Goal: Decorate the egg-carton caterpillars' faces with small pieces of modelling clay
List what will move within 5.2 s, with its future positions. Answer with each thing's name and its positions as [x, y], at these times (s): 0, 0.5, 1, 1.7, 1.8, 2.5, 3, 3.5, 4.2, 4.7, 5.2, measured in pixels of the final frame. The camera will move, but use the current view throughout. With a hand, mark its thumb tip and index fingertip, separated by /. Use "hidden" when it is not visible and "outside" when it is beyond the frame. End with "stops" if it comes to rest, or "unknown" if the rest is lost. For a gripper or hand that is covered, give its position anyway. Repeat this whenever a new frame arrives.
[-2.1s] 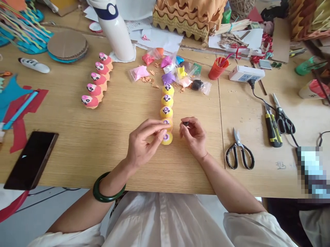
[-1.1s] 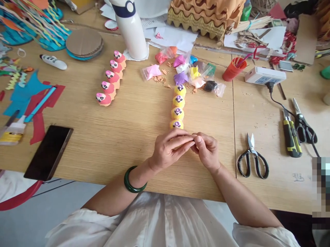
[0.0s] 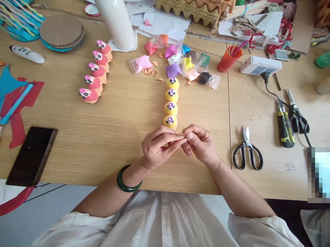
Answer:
lump of black modelling clay: hidden hidden hidden hidden [186, 135] hidden hidden hidden [193, 131] [195, 131] [197, 131]
left hand: [183, 137]/[183, 137] [183, 136]/[182, 135] [182, 134]/[181, 133] [183, 133]/[182, 132] [183, 132]/[181, 133] [184, 135]/[183, 130] [183, 133]/[184, 132] [181, 131]/[182, 132] [176, 123]/[176, 124] [181, 133]/[185, 125] [179, 129]/[182, 128]
right hand: [186, 133]/[184, 141] [186, 132]/[182, 138] [185, 130]/[183, 137] [186, 127]/[183, 138] [187, 127]/[181, 136] [186, 128]/[184, 136] [184, 130]/[183, 137] [184, 128]/[183, 137] [190, 121]/[189, 123] [184, 130]/[182, 134] [185, 126]/[182, 136]

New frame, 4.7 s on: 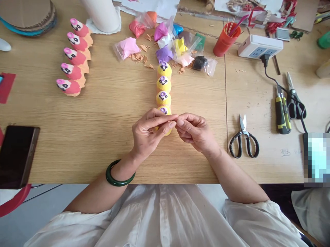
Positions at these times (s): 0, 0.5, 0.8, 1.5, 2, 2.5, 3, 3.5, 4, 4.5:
lump of black modelling clay: [190, 121] [192, 120] [193, 120] [188, 131] [187, 132] [186, 134] hidden hidden hidden [188, 120]
left hand: [175, 123]/[177, 114] [172, 120]/[175, 118] [159, 110]/[160, 113] [173, 121]/[175, 115] [176, 123]/[178, 114] [176, 124]/[176, 119] [175, 122]/[177, 118] [174, 122]/[178, 114] [174, 120]/[175, 112] [170, 116]/[172, 116]
right hand: [176, 119]/[176, 125] [177, 115]/[176, 127] [188, 101]/[183, 114] [177, 116]/[174, 122] [176, 118]/[178, 124] [174, 119]/[178, 129] [175, 118]/[177, 125] [176, 116]/[179, 122] [177, 111]/[179, 121] [184, 103]/[176, 116]

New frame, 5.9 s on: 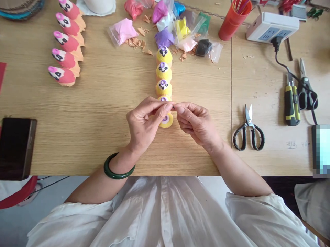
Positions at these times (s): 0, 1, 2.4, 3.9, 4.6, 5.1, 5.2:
left hand: [172, 105]/[174, 105] [174, 108]/[175, 109] [172, 106]/[178, 104] [170, 106]/[178, 101] [174, 107]/[176, 110] [177, 111]/[171, 114] [178, 111]/[172, 114]
right hand: [175, 104]/[173, 113] [177, 103]/[176, 115] [177, 104]/[175, 114] [175, 106]/[179, 112] [177, 103]/[174, 116] [174, 106]/[182, 124] [174, 108]/[178, 121]

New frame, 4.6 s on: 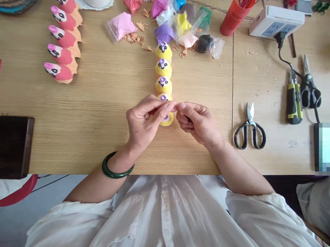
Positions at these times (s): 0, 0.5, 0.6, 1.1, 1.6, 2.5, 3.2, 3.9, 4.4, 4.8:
left hand: [174, 104]/[177, 107] [177, 108]/[172, 112] [178, 109]/[173, 111] [178, 110]/[181, 103] [177, 109]/[178, 105] [174, 104]/[176, 104] [175, 107]/[177, 106] [174, 107]/[178, 101] [176, 107]/[179, 105] [171, 103]/[178, 100]
right hand: [177, 100]/[175, 114] [174, 104]/[183, 122] [174, 105]/[178, 119] [177, 102]/[178, 115] [176, 102]/[182, 118] [177, 101]/[177, 111] stops

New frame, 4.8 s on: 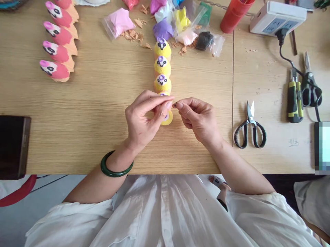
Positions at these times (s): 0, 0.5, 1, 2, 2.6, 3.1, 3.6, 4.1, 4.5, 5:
yellow egg-carton caterpillar: [163, 83] [163, 83] [163, 83] [163, 83] [163, 83] [163, 83] [168, 86] [168, 87] [168, 87] [164, 85]
tiny thin strip of black clay: [174, 104] [174, 105] [175, 103] hidden [160, 100] hidden hidden hidden [166, 100] [166, 100]
left hand: [170, 102]/[177, 98] [175, 107]/[181, 103] [170, 102]/[173, 102] [163, 96]/[163, 98] [156, 101]/[156, 100] [162, 102]/[164, 100] [164, 104]/[165, 101] [166, 104]/[168, 99] [164, 108]/[166, 89] [169, 105]/[166, 92]
right hand: [175, 100]/[177, 109] [175, 100]/[177, 110] [176, 99]/[177, 108] [180, 94]/[177, 103] [177, 95]/[174, 103] [175, 96]/[172, 102] [174, 95]/[172, 103] [173, 96]/[172, 104] [174, 96]/[174, 101] [175, 96]/[174, 100]

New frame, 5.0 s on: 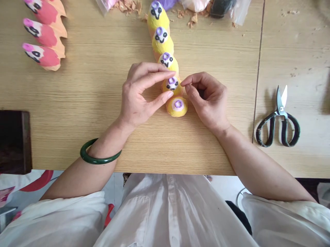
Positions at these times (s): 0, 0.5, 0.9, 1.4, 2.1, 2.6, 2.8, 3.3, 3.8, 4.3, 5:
yellow egg-carton caterpillar: [168, 64] [168, 64] [168, 64] [169, 64] [169, 63] [169, 62] [168, 63] [165, 60] [164, 58] [159, 55] [159, 55]
lump of black modelling clay: [201, 93] [199, 94] [200, 93] [200, 95] [199, 95] [199, 95] [199, 95] [197, 96] [194, 96] [192, 97] hidden
left hand: [175, 94]/[171, 77] [172, 87]/[174, 75] [174, 92]/[177, 78] [174, 90]/[177, 76] [173, 86]/[174, 75] [172, 83]/[173, 76] [172, 87]/[173, 75] [168, 84]/[167, 67] [169, 84]/[170, 68] [180, 97]/[185, 87] [179, 102]/[184, 102]
right hand: [182, 82]/[181, 87] [178, 87]/[177, 96] [183, 83]/[179, 89] [182, 83]/[178, 85] [185, 87]/[177, 87] [181, 84]/[179, 86] [181, 86]/[178, 86] [197, 81]/[193, 71] [199, 70]/[196, 71] [192, 83]/[185, 73] [181, 96]/[180, 99]

